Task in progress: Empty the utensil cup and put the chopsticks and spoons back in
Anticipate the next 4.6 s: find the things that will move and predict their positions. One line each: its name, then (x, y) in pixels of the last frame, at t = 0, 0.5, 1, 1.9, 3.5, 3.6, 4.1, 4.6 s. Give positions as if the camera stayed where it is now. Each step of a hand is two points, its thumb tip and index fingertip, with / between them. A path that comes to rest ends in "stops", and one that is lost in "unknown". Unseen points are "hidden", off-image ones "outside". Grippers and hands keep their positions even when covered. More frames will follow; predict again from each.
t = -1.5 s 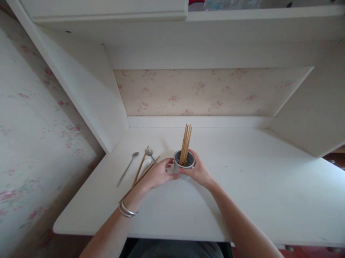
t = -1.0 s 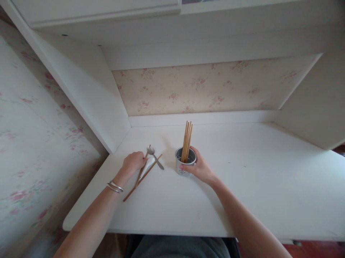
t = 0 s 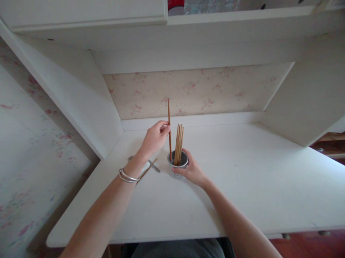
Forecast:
wooden chopstick: (170, 130) (176, 142) hidden hidden hidden hidden hidden hidden
wooden chopstick: (141, 177) (141, 177) (141, 177) (130, 184) (153, 160) (162, 141) (188, 139) (183, 144)
left hand: (170, 128)/(170, 126) (175, 145)/(176, 147) (183, 162)/(173, 146) (184, 169)/(180, 158) unknown
right hand: (173, 170)/(179, 150) (174, 170)/(180, 149) (175, 170)/(181, 148) (138, 182)/(141, 185) (155, 146)/(151, 145) (168, 137)/(167, 135) (190, 136)/(189, 137) (185, 146)/(184, 149)

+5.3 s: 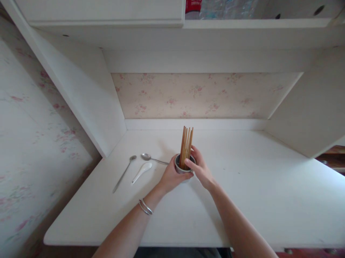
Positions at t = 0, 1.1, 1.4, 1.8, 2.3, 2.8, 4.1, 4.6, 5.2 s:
large metal spoon: (154, 159) (154, 159) (155, 159) (152, 159) (156, 161) (165, 143) (180, 153) stops
long thin metal spoon: (125, 173) (125, 173) (125, 173) (125, 173) (125, 173) (125, 173) (125, 173) (121, 179) (153, 160)
left hand: (193, 174)/(186, 156) (165, 163)/(163, 164) (166, 165)/(166, 166) (158, 160)/(154, 160) (156, 162)/(154, 164) (168, 140)/(167, 143) (187, 164)/(185, 155) (187, 164)/(184, 161) (186, 163)/(184, 158)
right hand: (185, 159)/(189, 146) (181, 168)/(186, 151) (182, 169)/(186, 151) (182, 169)/(186, 151) (182, 169)/(186, 151) (182, 169)/(186, 151) (207, 152)/(205, 150) (122, 169)/(128, 168) unknown

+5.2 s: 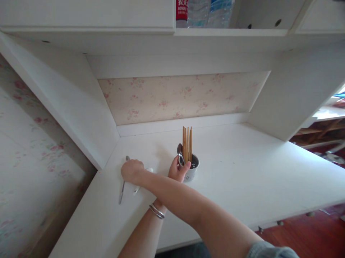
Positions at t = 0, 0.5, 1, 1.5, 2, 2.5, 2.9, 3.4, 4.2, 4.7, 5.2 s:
metal utensil cup: (189, 168) (189, 168) (189, 168) (189, 168) (189, 168) (189, 168) (189, 168) (189, 168) (208, 148) (226, 143) (226, 143)
large metal spoon: (181, 154) (181, 154) (181, 154) (181, 154) (181, 154) (181, 154) (181, 154) (181, 154) (205, 131) (225, 129) (226, 129)
long thin metal spoon: (156, 163) (188, 139) (196, 151) (195, 150) (195, 150) (195, 150) (195, 150) (195, 150) (220, 134) (239, 132) (240, 132)
white ceramic spoon: (138, 188) (138, 188) (138, 188) (138, 188) (152, 177) (152, 170) (193, 142) (199, 155) (213, 140) (229, 136) (230, 137)
left hand: (189, 161)/(186, 157) (190, 162)/(188, 155) (190, 162)/(187, 155) (189, 161)/(189, 156) (164, 171)/(162, 169) (148, 169)/(148, 172) (185, 141)/(182, 142) (190, 154)/(188, 151) (173, 164)/(173, 164) (176, 166)/(176, 167) (176, 166)/(176, 167)

